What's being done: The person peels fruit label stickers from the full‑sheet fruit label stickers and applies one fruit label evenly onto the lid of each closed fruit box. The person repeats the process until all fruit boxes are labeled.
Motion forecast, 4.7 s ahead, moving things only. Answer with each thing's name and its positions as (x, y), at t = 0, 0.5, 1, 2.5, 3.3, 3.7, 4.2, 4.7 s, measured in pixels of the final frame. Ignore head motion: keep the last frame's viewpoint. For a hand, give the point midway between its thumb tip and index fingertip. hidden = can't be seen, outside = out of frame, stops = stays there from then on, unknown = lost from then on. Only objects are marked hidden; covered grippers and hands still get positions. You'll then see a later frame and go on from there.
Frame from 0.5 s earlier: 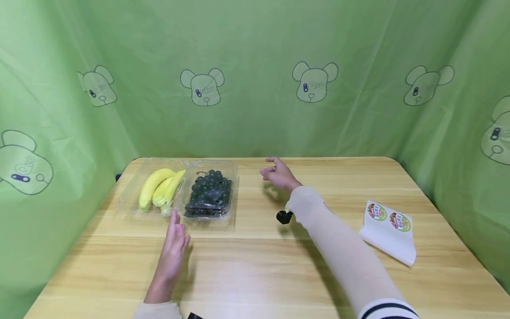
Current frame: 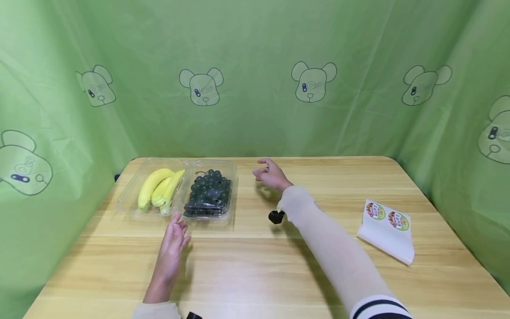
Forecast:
left hand: (192, 216) (195, 216) (197, 217) (202, 219) unknown
right hand: (268, 166) (260, 165) (251, 169) (246, 174) (252, 169) stops

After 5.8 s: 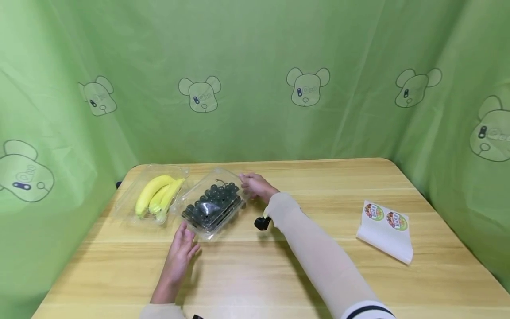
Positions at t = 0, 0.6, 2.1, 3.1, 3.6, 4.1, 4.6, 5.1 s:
clear plastic box of dark grapes: (212, 203) (213, 203) (214, 204) (214, 202) (217, 199) (223, 197) (227, 196) (232, 194)
left hand: (200, 223) (200, 223) (200, 222) (198, 214) (198, 206) (202, 203) (206, 199) (212, 194)
right hand: (253, 177) (250, 180) (251, 179) (252, 178) (257, 177) (263, 179) (268, 180) (276, 181)

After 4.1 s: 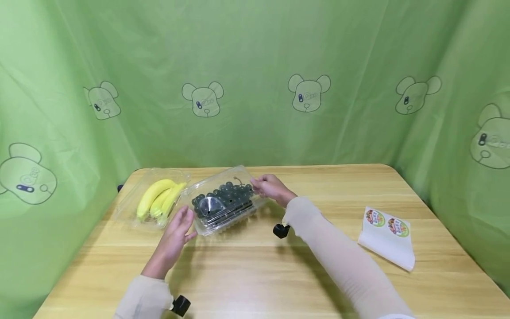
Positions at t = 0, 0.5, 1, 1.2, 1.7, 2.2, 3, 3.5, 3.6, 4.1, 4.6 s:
clear plastic box of dark grapes: (224, 200) (228, 200) (233, 198) (236, 197) (242, 195) (248, 194) (255, 193) (257, 193) (257, 193) (260, 194) (263, 195)
left hand: (204, 207) (208, 203) (213, 198) (215, 196) (220, 193) (225, 189) (232, 185) (235, 183) (236, 183) unknown
right hand: (264, 183) (269, 185) (277, 185) (280, 185) (286, 185) (292, 185) (299, 187) (302, 187) (302, 187) (304, 189) (308, 191)

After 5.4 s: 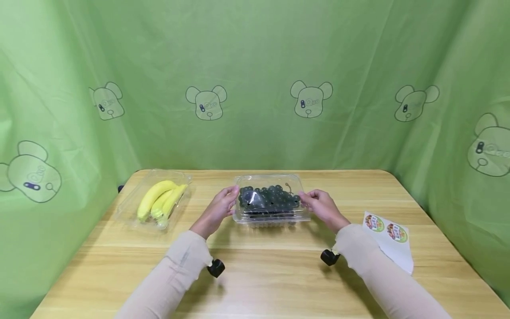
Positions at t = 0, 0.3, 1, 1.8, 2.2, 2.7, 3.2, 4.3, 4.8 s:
left hand: (251, 186) (253, 186) (254, 186) (256, 189) (256, 189) (256, 189) (257, 192) (263, 197) (264, 197)

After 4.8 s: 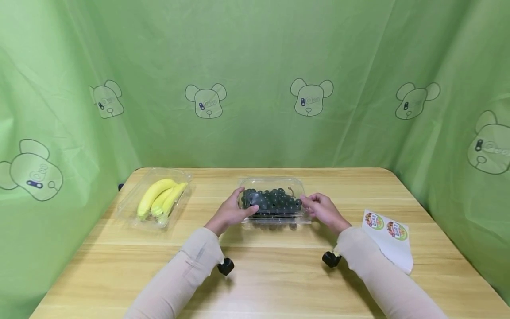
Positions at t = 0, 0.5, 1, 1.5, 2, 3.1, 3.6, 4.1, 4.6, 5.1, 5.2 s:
right hand: (315, 199) (315, 198) (319, 197) (331, 193) (346, 196) (375, 208) (388, 215) (398, 220) (402, 227) (401, 230) (400, 231)

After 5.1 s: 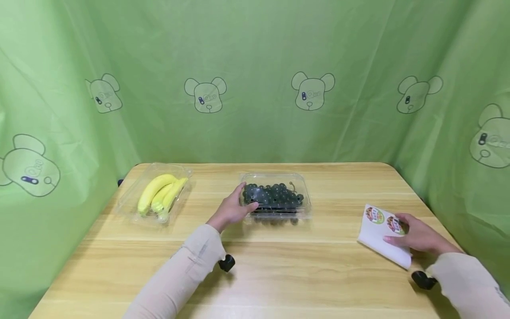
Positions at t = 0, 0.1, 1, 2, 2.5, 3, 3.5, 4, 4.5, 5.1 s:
white sheet of fruit label stickers: (386, 235) (385, 235) (377, 232) (365, 226) (363, 222) (367, 207) (367, 206) (363, 210) stops
right hand: (401, 225) (401, 226) (394, 225) (382, 215) (378, 213) (382, 203) (380, 204) (377, 207) stops

